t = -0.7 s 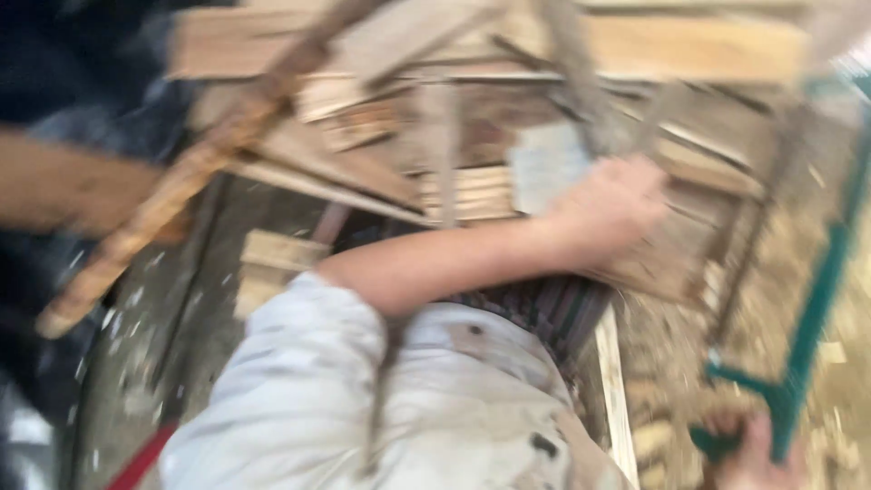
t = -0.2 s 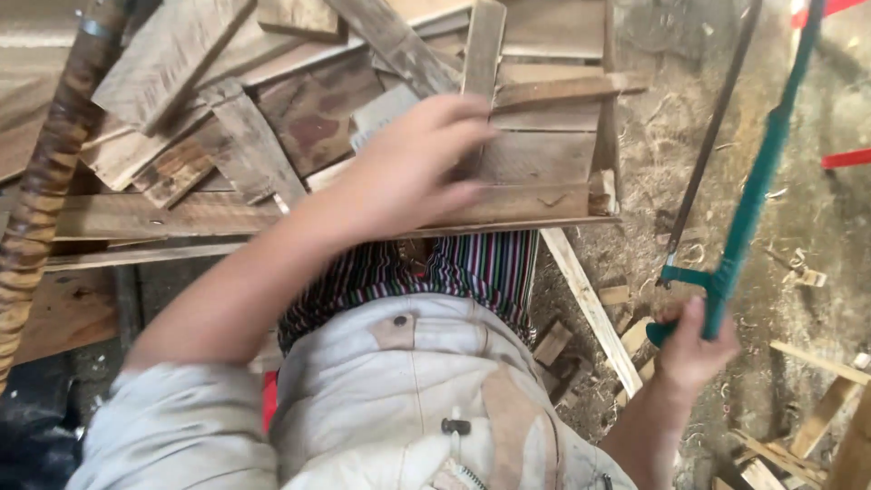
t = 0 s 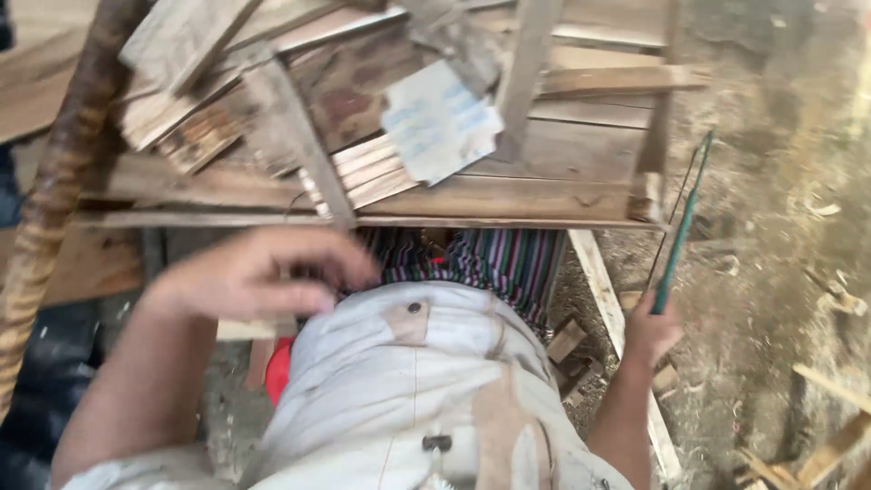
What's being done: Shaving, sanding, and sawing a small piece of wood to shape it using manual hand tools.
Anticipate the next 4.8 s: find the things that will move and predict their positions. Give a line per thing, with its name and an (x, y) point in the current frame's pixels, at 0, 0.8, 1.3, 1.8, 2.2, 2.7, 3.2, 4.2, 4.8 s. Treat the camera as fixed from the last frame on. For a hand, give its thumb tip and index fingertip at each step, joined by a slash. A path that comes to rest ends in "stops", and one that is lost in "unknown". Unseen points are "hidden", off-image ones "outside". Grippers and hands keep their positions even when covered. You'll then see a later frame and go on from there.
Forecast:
green hacksaw: (680, 231) (584, 238) hidden hidden hidden hidden hidden (562, 262) (562, 262)
long knife with ridged wooden handle: (71, 143) (71, 143) (71, 143) (71, 143) (71, 143) (71, 143) (92, 67) (96, 82) (120, 17)
left hand: (337, 299)/(367, 271) (338, 180)/(350, 169) (438, 182)/(451, 182) (450, 211)/(462, 216) (482, 216)/(494, 225) (261, 345)/(283, 330) outside/(9, 172) (76, 222)/(34, 201) (88, 193)/(62, 172)
right hand: (648, 289)/(647, 293) (581, 279)/(581, 275) (664, 247)/(716, 217) (616, 243)/(681, 204) (620, 214)/(645, 185) (615, 214)/(620, 178) (610, 215)/(624, 185) (609, 209)/(603, 178) (701, 264)/(720, 244)

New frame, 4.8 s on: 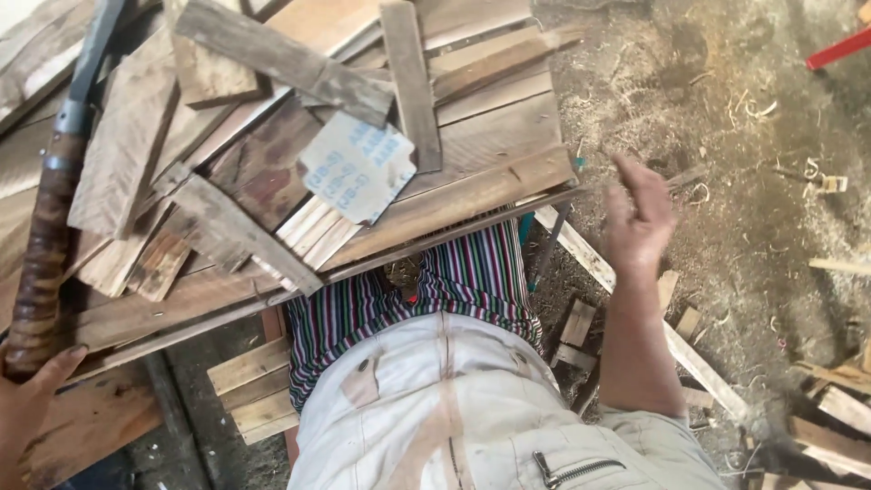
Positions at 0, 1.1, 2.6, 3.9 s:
green hacksaw: (538, 242) hidden (535, 229) (582, 286)
long knife with ridged wooden handle: (57, 191) (39, 227) hidden (61, 211)
small brown wooden stick: (504, 64) (504, 64) (487, 78) (516, 101)
left hand: (76, 350)/(48, 340) (66, 350)/(31, 390) (478, 115)/(488, 63) (514, 131)/(512, 79)
right hand: (617, 183)/(620, 159) (555, 192)/(563, 170) (492, 306)/(498, 283) (607, 294)/(591, 276)

